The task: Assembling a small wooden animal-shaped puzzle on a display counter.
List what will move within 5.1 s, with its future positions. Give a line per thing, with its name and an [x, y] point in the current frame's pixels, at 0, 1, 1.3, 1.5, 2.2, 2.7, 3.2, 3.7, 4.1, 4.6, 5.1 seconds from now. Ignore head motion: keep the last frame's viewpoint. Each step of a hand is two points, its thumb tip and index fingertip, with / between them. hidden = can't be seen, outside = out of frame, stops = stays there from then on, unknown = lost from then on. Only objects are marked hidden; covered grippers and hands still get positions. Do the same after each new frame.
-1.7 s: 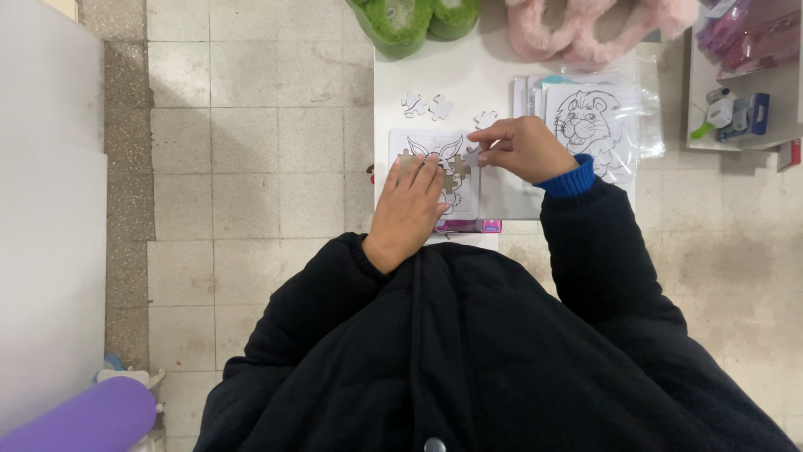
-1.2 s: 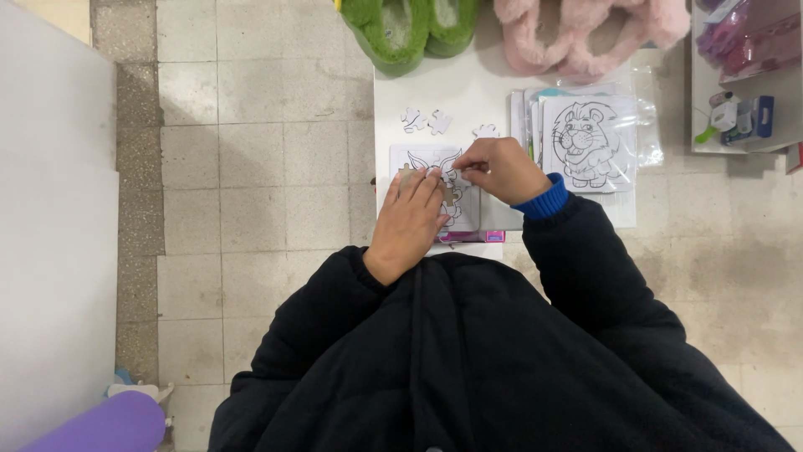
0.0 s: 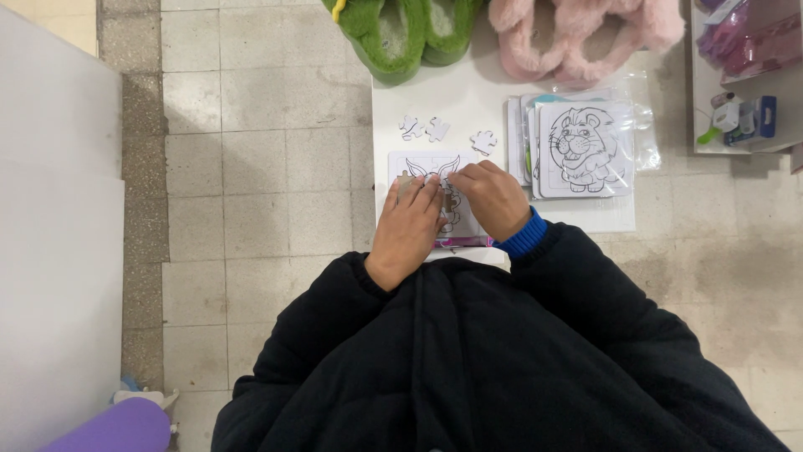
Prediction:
left hand: [443, 220]/[439, 190] [452, 215]/[449, 178] [457, 208]/[451, 184] [449, 195]/[451, 165] [447, 186]/[447, 165] [446, 185]/[444, 162] [443, 192]/[444, 171] [438, 191]/[440, 175] [429, 195]/[443, 167] [442, 195]/[440, 171] [441, 186]/[442, 169]
right hand: [468, 189]/[453, 178] [476, 193]/[471, 170] [479, 193]/[464, 174] [473, 188]/[459, 161] [462, 184]/[452, 158] [465, 186]/[452, 166] [463, 185]/[451, 169] [472, 180]/[458, 163] [468, 171]/[457, 166] [462, 172]/[452, 168] [467, 179]/[453, 166]

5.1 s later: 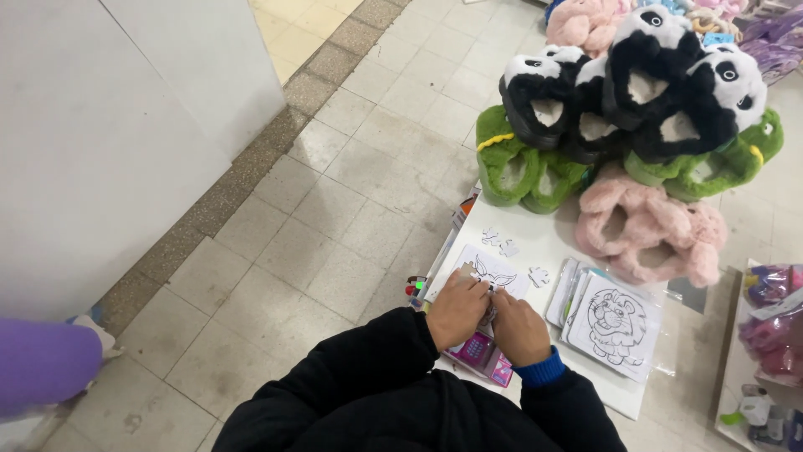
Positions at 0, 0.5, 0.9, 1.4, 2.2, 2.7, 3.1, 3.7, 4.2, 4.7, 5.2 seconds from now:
left hand: [478, 309]/[485, 297] [473, 313]/[480, 305] [470, 314]/[484, 302] [480, 314]/[485, 298] [481, 317]/[485, 298] [480, 313]/[483, 301] [479, 316]/[481, 302] [481, 313]/[486, 295] [481, 316]/[488, 295] [467, 320]/[484, 299] [466, 321]/[473, 303]
right hand: [501, 315]/[495, 299] [503, 320]/[499, 317] [503, 317]/[496, 300] [504, 321]/[497, 297] [499, 322]/[495, 295] [499, 323]/[495, 297] [504, 323]/[497, 295] [505, 334]/[501, 300] [504, 335]/[499, 307] [497, 337]/[496, 311] [500, 349]/[506, 322]

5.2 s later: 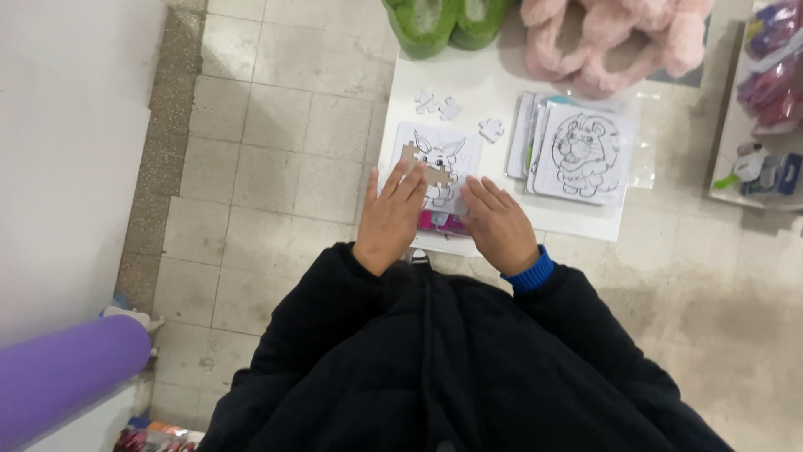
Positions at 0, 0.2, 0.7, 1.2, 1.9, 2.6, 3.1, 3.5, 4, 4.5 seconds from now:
white jigsaw piece: [460, 168] [463, 174] [471, 187] [470, 192] [475, 192] [464, 184] stops
left hand: [419, 203]/[422, 180] [432, 200]/[437, 175] [443, 203]/[454, 183] [438, 208]/[453, 195] [436, 206]/[455, 182] [431, 202]/[448, 186] stops
right hand: [462, 220]/[462, 189] [456, 216]/[457, 187] [471, 190]/[471, 181] [470, 200]/[470, 187] [483, 200]/[482, 176] [467, 190]/[467, 178] [465, 192]/[462, 179] [465, 196]/[457, 185] [489, 196]/[471, 172] [463, 195]/[465, 176]

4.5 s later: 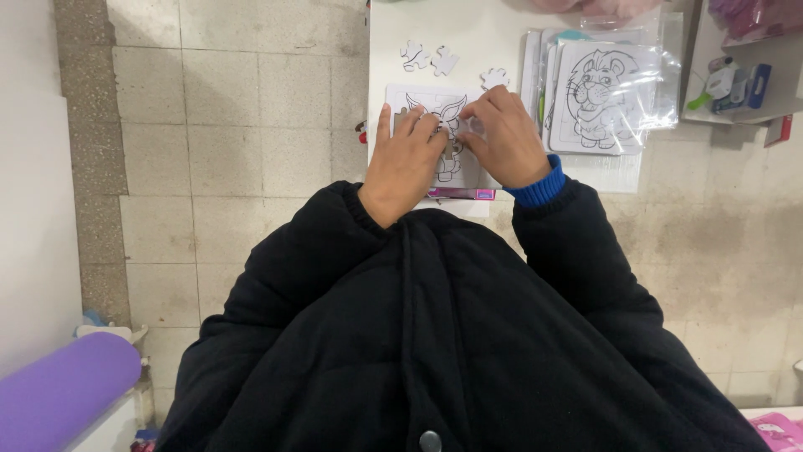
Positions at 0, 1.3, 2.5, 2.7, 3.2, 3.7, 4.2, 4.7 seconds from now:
right hand: [463, 139]/[465, 116] [459, 144]/[461, 126] [465, 146]/[454, 122] [462, 145]/[455, 120] [478, 135]/[458, 116] [502, 128]/[496, 99] [490, 137]/[484, 115] [486, 139]/[481, 118]

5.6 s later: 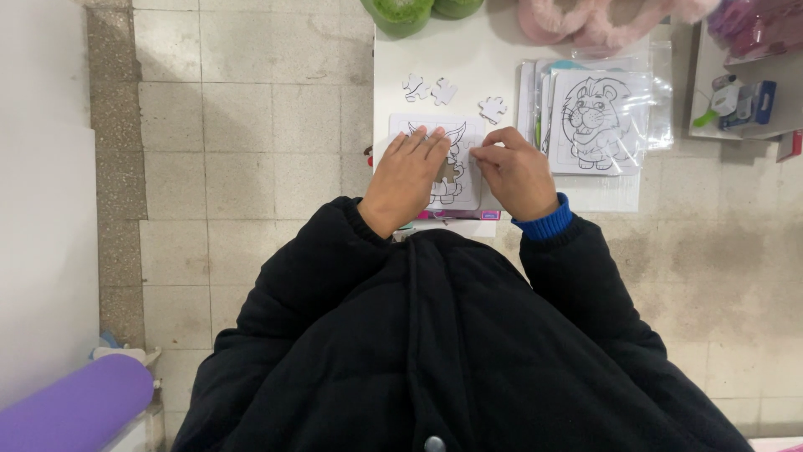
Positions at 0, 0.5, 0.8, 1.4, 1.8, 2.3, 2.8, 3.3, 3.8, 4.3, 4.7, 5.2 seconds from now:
white jigsaw piece: [492, 108] [492, 108] [492, 108] [492, 108] [491, 109] [489, 114] [527, 121] [470, 90] [461, 95] [469, 91] stops
left hand: [421, 169]/[444, 140] [429, 167]/[440, 125] [412, 169]/[436, 122] [415, 171]/[442, 149] [414, 174]/[444, 151] [417, 173]/[443, 154] [416, 172]/[444, 152] [423, 174]/[444, 154] [422, 174]/[444, 152] [442, 179]/[445, 151] [449, 189]/[445, 157] [448, 186]/[446, 154]
right hand: [480, 161]/[474, 153] [479, 163]/[475, 148] [479, 164]/[474, 148] [490, 149]/[490, 141] [491, 117]/[499, 102] [490, 128]/[499, 103] [539, 123]/[538, 114] [466, 96]/[471, 71] [449, 111]/[456, 90] [466, 173]/[467, 141] [466, 172]/[459, 144] [468, 172]/[462, 153]

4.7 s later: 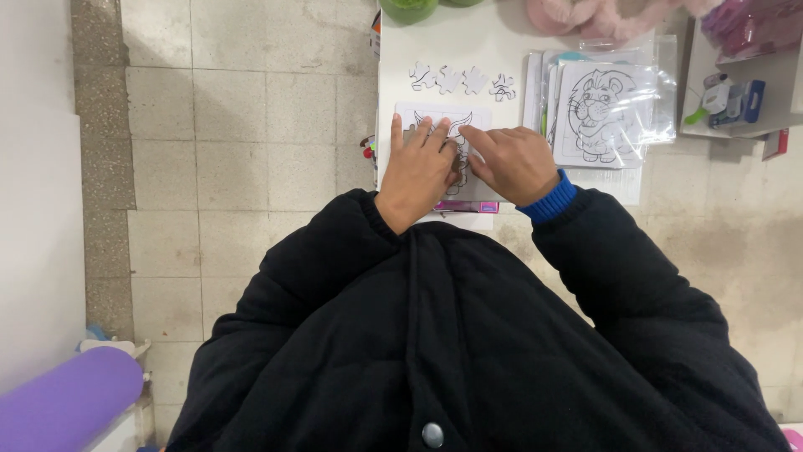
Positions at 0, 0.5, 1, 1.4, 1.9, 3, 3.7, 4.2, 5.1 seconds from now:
white jigsaw piece: hidden hidden hidden hidden hidden [481, 139] [481, 137] [460, 96] [442, 103]
right hand: [471, 159]/[466, 130] [474, 159]/[468, 139] [477, 162]/[471, 144] [476, 161]/[474, 148] [474, 162]/[469, 145] [476, 157]/[473, 118] [476, 157]/[474, 119] [471, 86]/[472, 68] [453, 94]/[460, 65]

